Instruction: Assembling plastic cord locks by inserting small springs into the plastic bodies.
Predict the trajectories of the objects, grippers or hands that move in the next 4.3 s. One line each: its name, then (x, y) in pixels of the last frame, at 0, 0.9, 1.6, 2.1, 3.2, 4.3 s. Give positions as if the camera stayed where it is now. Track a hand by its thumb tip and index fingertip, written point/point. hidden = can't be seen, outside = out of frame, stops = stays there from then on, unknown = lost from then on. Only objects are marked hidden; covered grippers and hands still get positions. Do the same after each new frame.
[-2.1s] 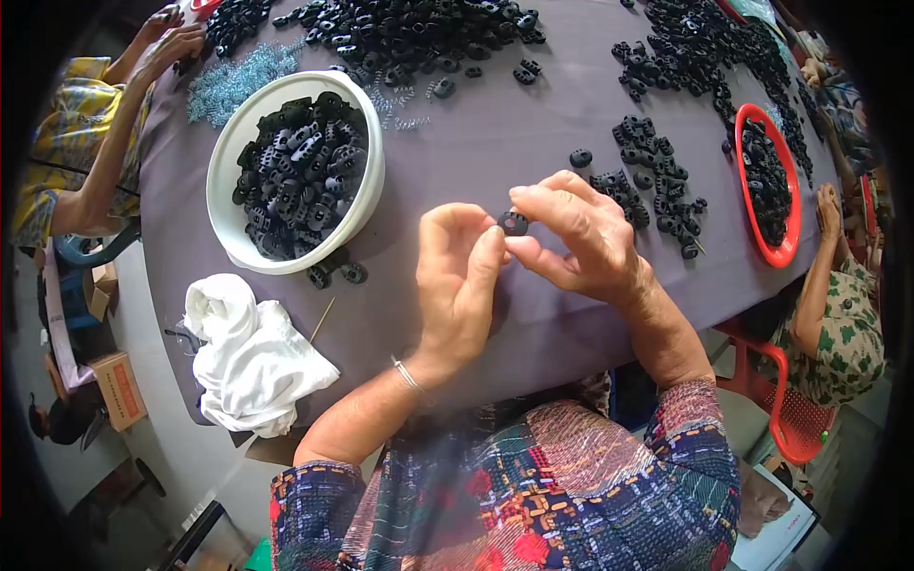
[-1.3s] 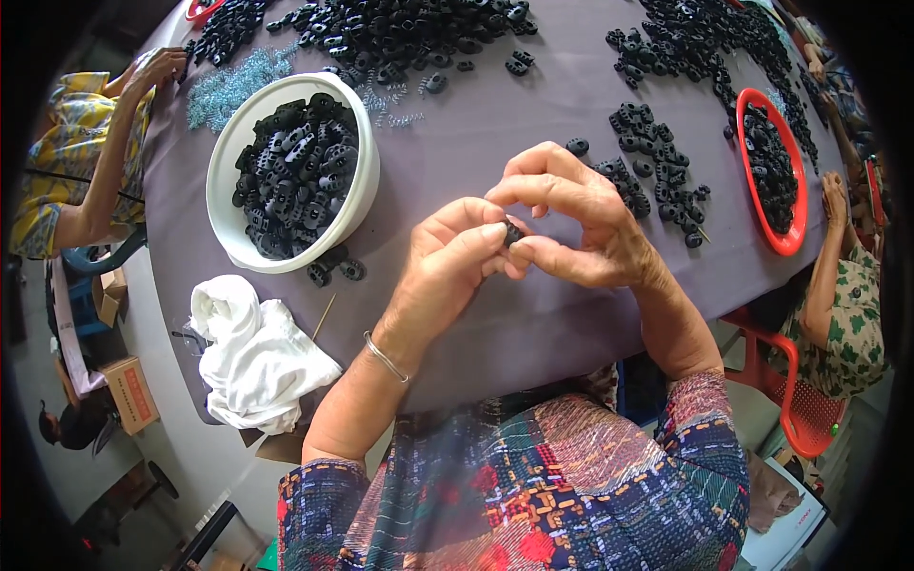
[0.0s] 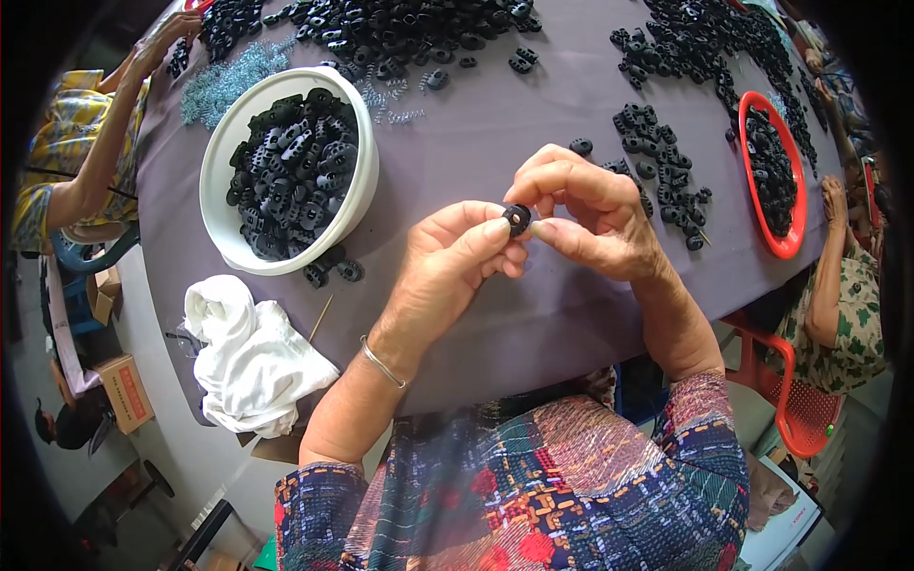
black cord lock body: (516, 218) (534, 304) (536, 292) (568, 302) hidden (579, 366)
black oval cord lock: (348, 270) (348, 270) (348, 270) (348, 270) (352, 271) (502, 228)
left hand: (493, 223)/(513, 221) (531, 304)/(534, 303) (530, 292)/(530, 291) (566, 303)/(575, 278) (582, 398)/(582, 384) (579, 373)/(567, 370)
right hand: (542, 232)/(515, 199) (609, 136)/(602, 142) (611, 126)/(616, 125) (643, 280)/(648, 255) (379, 278)/(375, 255) (516, 254)/(505, 218)

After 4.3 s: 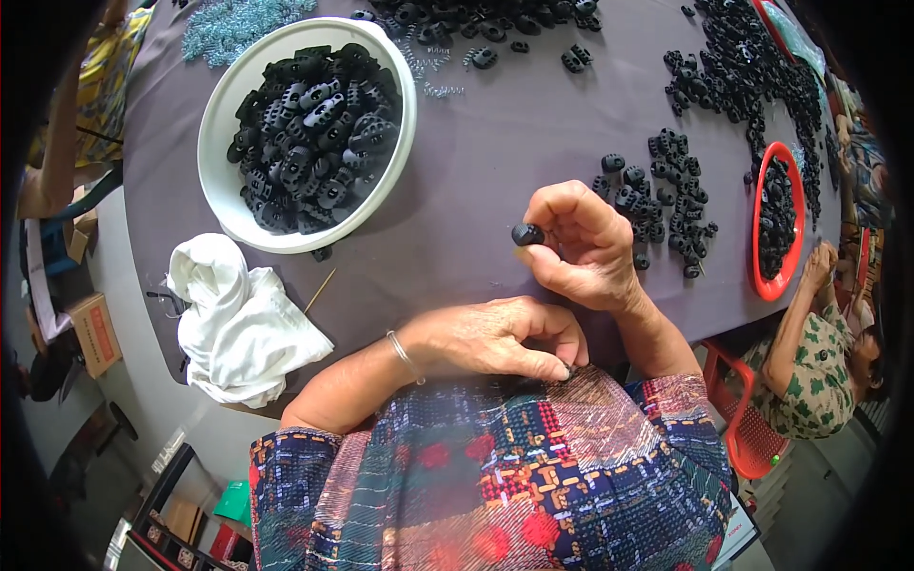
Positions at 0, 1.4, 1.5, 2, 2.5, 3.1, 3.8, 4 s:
black oval cord lock: (527, 234) (526, 224) (529, 224) (549, 229) (495, 267) (346, 249) (363, 260) (368, 263)
left hand: (571, 380)/(556, 370) (500, 210)/(522, 227) (503, 212)/(522, 226) (537, 232)/(545, 237) (550, 294)/(558, 280) (578, 302)/(604, 271) (573, 319)/(601, 292) (581, 317)/(605, 287)
right hand: (527, 253)/(527, 219) (552, 247)/(555, 207) (550, 248)/(553, 208) (560, 243)/(560, 210) (522, 269)/(506, 251) (433, 262)/(403, 240) (378, 253)/(336, 225) (431, 271)/(392, 241)

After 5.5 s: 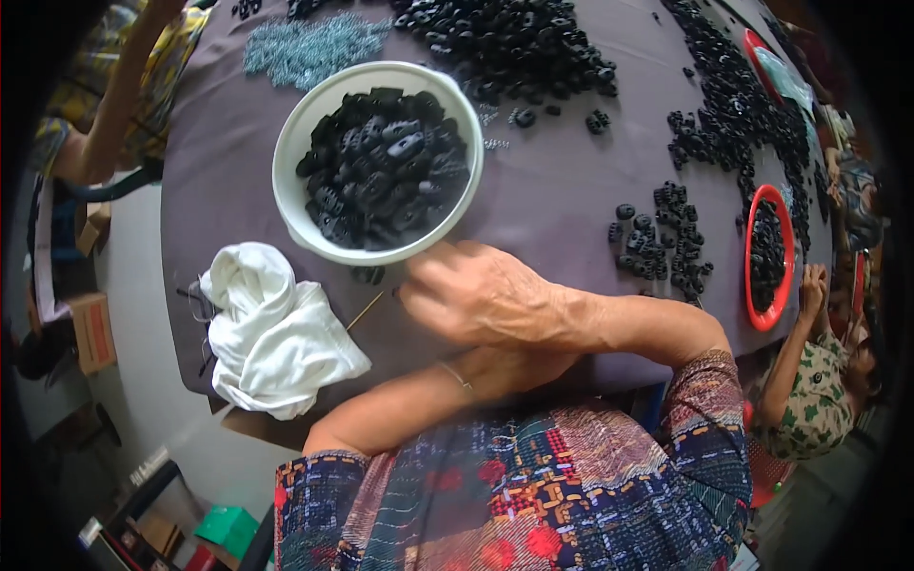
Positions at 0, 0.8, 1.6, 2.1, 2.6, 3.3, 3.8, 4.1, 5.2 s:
black cord lock body: hidden hidden (583, 336) (573, 317) (564, 298) (552, 264) (555, 274) (554, 270) (553, 312)
small metal spring: hidden hidden hidden (568, 225) (565, 231) (583, 265) (574, 276) (571, 267) hidden
left hand: (578, 341)/(589, 315) (580, 350)/(586, 337) (577, 345)/(584, 332) (566, 327)/(584, 317) (559, 303)/(570, 291) (547, 276)/(550, 246) (550, 288)/(552, 263) (550, 280)/(551, 258) (552, 310)/(548, 294)
right hand: (438, 307)/(432, 287) (495, 175)/(478, 137) (514, 230)/(504, 212) (591, 232)/(585, 216) (574, 234)/(577, 228) (592, 266)/(600, 258) (580, 280)/(589, 273) (576, 277)/(583, 267) (567, 319)/(574, 297)

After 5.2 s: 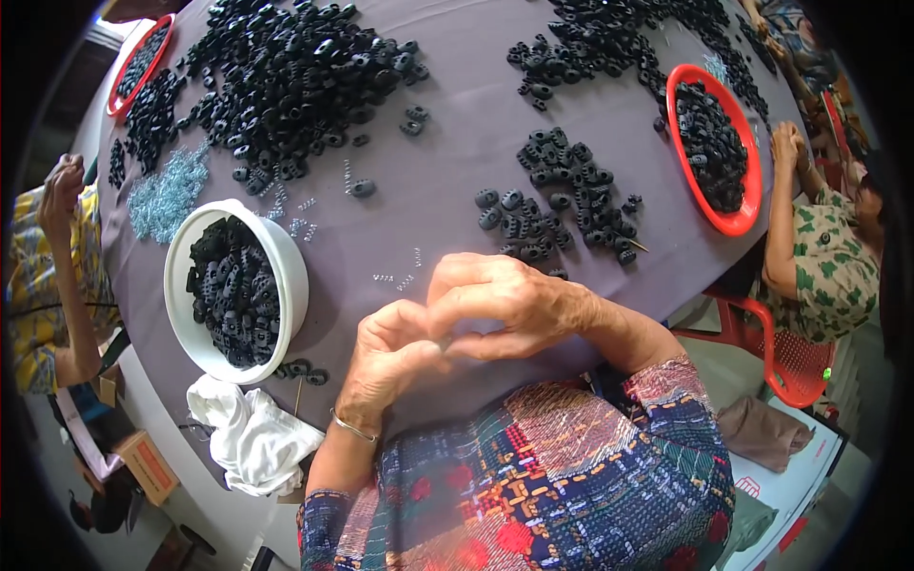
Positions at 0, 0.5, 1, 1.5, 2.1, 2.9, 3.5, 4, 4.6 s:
black cord lock body: (441, 344) (429, 332) (435, 320) (439, 319) (447, 324) (464, 319) (462, 318) (464, 324) (463, 331)
black oval cord lock: hidden hidden hidden hidden hidden hidden (460, 188) (453, 214) (455, 250)
left hand: (434, 345)/(433, 325) (420, 337)/(430, 316) (426, 328)/(430, 313) (429, 328)/(433, 313) (438, 333)/(439, 317) (459, 327)/(460, 317) (460, 326)/(461, 316) (460, 331)/(461, 321) (460, 337)/(460, 325)
right hand: (452, 348)/(438, 332) (448, 331)/(443, 312) (460, 217)/(456, 206) (455, 219)/(458, 199) (467, 195)/(462, 175) (512, 89)/(507, 68) (490, 161)/(468, 147) (462, 221)/(455, 203) (461, 250)/(451, 236)

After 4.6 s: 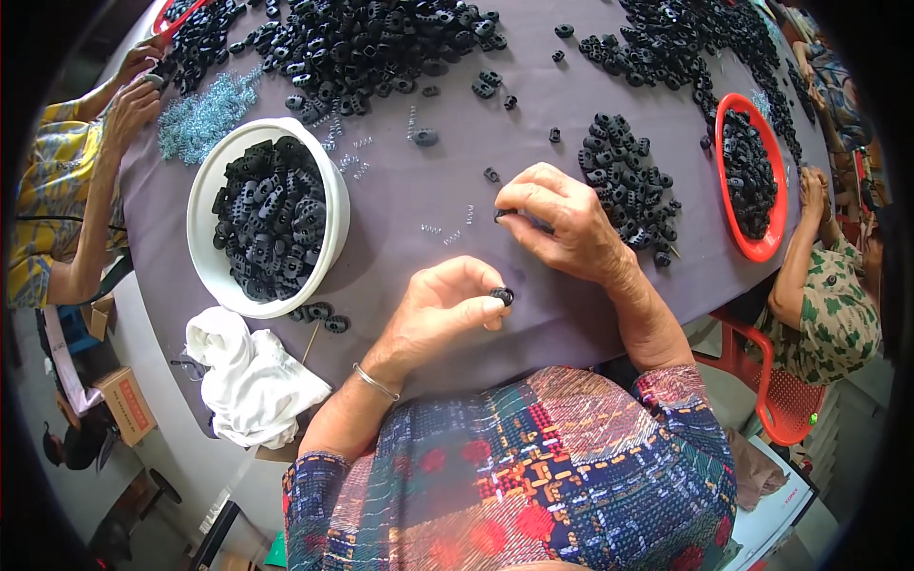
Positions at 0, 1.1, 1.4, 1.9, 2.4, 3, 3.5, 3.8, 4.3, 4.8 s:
black cord lock body: (501, 297) (508, 288) (501, 288) (489, 280) (486, 267) stops
small black cord lock plunger: (491, 174) (509, 177) (525, 196) (505, 270) (489, 259) (490, 252) (496, 255) stops
left hand: (498, 302)/(499, 291) (504, 296)/(505, 286) (498, 296)/(499, 286) (480, 288)/(486, 274) (479, 277)/(484, 264) (482, 275)/(482, 258) stops
right hand: (510, 218)/(505, 201) (509, 176)/(508, 169) (519, 198)/(517, 186) (517, 268)/(509, 250) (508, 259)/(500, 246) (509, 252)/(500, 242) (508, 257)/(505, 248) stops

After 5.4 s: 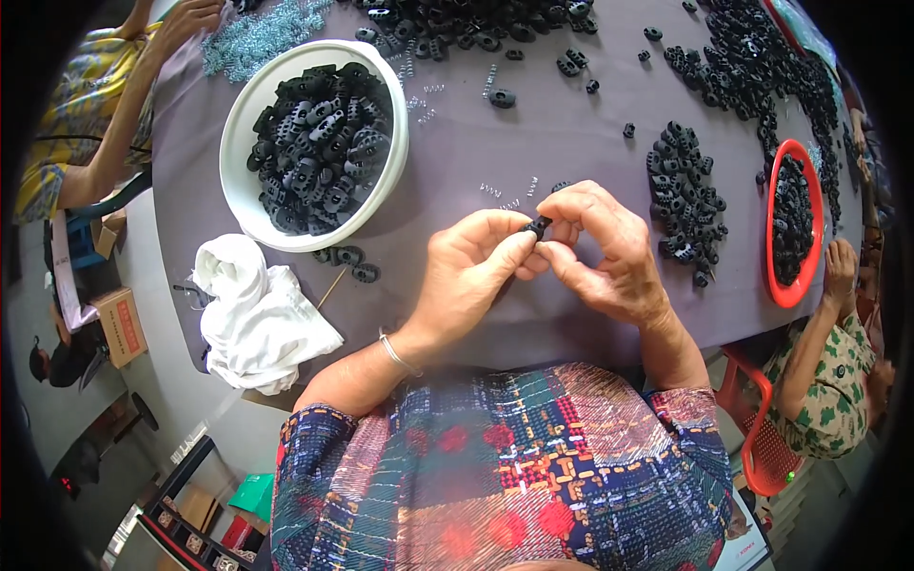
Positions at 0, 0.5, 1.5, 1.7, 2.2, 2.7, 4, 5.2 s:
black cord lock body: (534, 228) (523, 223) (536, 231) (535, 232) (526, 214) (533, 212) (553, 241) (545, 251)
small black cord lock plunger: (544, 221) (564, 288) (564, 288) (564, 288) (563, 292) hidden (564, 241) (559, 246)
left hand: (526, 238)/(534, 226) (516, 230)/(524, 219) (525, 239)/(537, 226) (524, 239)/(538, 226) (512, 217)/(526, 208) (523, 217)/(533, 207) (544, 249)/(553, 236) (540, 264)/(541, 246)
right hand: (550, 247)/(548, 211) (578, 207)/(576, 180) (562, 236)/(554, 222) (563, 240)/(556, 225) (579, 299)/(574, 286) (574, 280)/(570, 267) (573, 237)/(567, 228) (567, 250)/(564, 241)

